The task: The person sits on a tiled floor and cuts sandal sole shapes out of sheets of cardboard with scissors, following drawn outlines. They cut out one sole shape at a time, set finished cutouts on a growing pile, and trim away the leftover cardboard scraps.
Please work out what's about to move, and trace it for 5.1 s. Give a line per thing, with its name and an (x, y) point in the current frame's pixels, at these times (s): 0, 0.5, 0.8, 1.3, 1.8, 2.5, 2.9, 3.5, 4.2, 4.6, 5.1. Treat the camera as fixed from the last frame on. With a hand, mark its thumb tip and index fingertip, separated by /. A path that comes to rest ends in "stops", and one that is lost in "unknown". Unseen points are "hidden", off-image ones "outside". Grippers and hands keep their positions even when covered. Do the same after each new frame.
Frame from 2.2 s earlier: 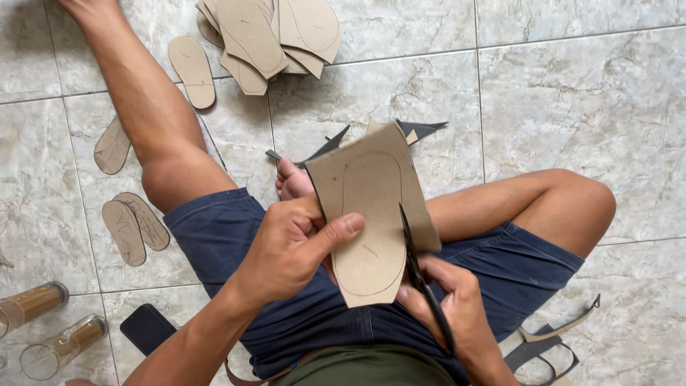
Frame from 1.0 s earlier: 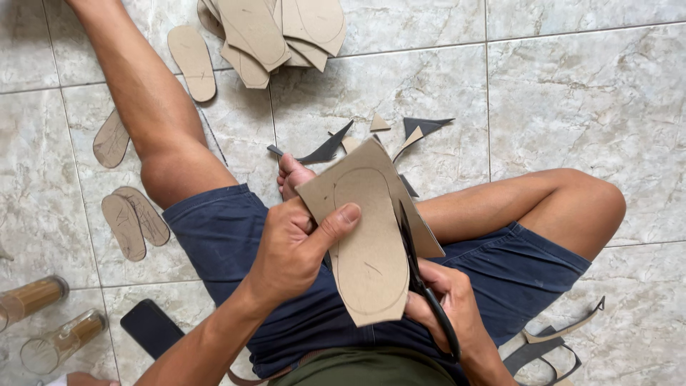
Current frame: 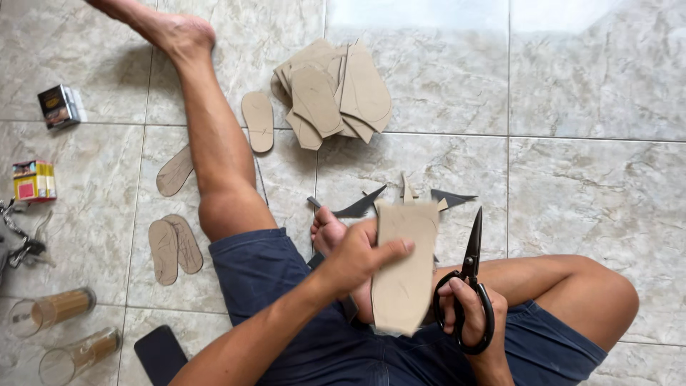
black scissors: (469, 273) (459, 271) (451, 210) (439, 213) (432, 204) (429, 216) stops
cardboard piece with sole outline: (404, 266) (356, 88) (356, 88) (356, 88) (356, 88) (357, 70) (359, 66) (356, 66) (399, 80) (378, 93) (376, 105)
stack of cardboard sole cutouts: (330, 94) (330, 94) (330, 94) (330, 94) (330, 94) (323, 94) (324, 92) (325, 94) (325, 97) (329, 100) (334, 108)
bunch of tan and dark cardboard scraps: (409, 193) (409, 193) (409, 193) (406, 220) stops
left hand: (411, 242)/(418, 235) (378, 186)/(356, 149) (408, 232)/(381, 188) (415, 243)/(388, 193) (348, 151)/(312, 91) (345, 141)/(312, 97) (341, 147)/(316, 107) stops
right hand: (456, 280)/(443, 293) (447, 270)/(438, 286) (437, 228)/(460, 219) (423, 227)/(443, 221) (411, 208)/(446, 163) (339, 89)/(376, 51) (334, 81)/(384, 21) (337, 79)/(378, 21) (386, 61)/(401, 44) (354, 77)/(386, 65) (371, 96)/(390, 74)

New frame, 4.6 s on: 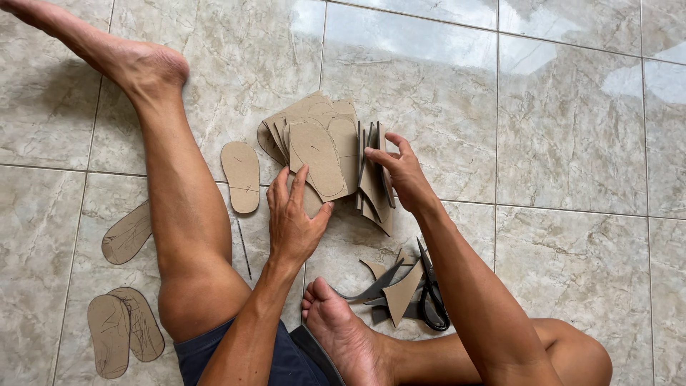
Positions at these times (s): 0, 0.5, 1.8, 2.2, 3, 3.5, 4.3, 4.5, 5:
black scissors: (431, 283) (431, 283) (431, 283) (431, 283) (431, 283) (432, 286) (434, 292) (447, 291) (558, 343)
cardboard piece with sole outline: (384, 163) (379, 173) (367, 165) (414, 220) (379, 212) (16, 259) hidden hidden hidden
stack of cardboard sole cutouts: (325, 159) (328, 166) (341, 176) (379, 198) (352, 218) (2, 277) (42, 290) stops
bunch of tan and dark cardboard scraps: (396, 288) (396, 288) (396, 288) (396, 288) (396, 288) (396, 288) (400, 294) (424, 295) (449, 291)
left hand: (330, 206)/(304, 165) (331, 205)/(304, 165) (333, 173)/(313, 155) (367, 235)/(326, 165) (349, 255)/(307, 199) (1, 249)/(20, 221) (397, 310)/(388, 251) (424, 327)/(414, 243) (414, 290)/(426, 247)
right hand: (357, 141)/(381, 122) (370, 159)/(385, 131) (352, 153)/(358, 139) (394, 229)/(409, 173) (373, 223)/(373, 184) (383, 228)/(375, 214) (416, 293)/(441, 280) (428, 291)/(447, 286) (501, 315)/(507, 303)

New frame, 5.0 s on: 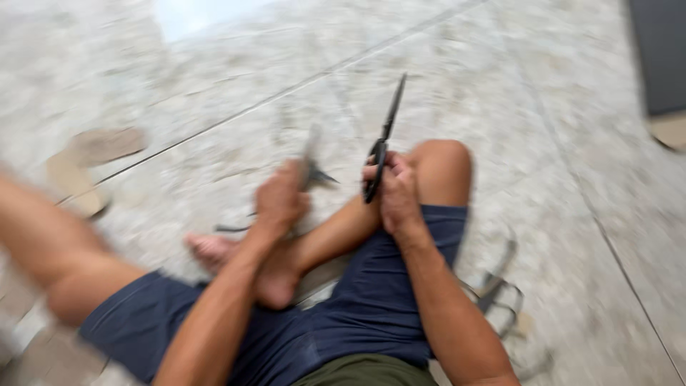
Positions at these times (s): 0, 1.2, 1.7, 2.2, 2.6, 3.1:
black scissors: (382, 148) (534, 324) (519, 275) (506, 276) (491, 171) (516, 265)
bunch of tan and dark cardboard scraps: (309, 166) (504, 297) (562, 361) stops
dark rectangular scrap strip: (225, 280) (225, 280) (261, 296) (233, 253) (409, 164) hidden
left hand: (308, 186)/(295, 145) (281, 315)/(287, 297) (250, 275)/(263, 258) (227, 262)/(220, 255) (400, 197)/(401, 187) (359, 98)/(353, 107)
right hand: (359, 159)/(365, 146) (518, 311)/(538, 311) (501, 260)/(509, 257) (489, 266)/(498, 263) (477, 174)/(496, 162) (492, 260)/(500, 262)

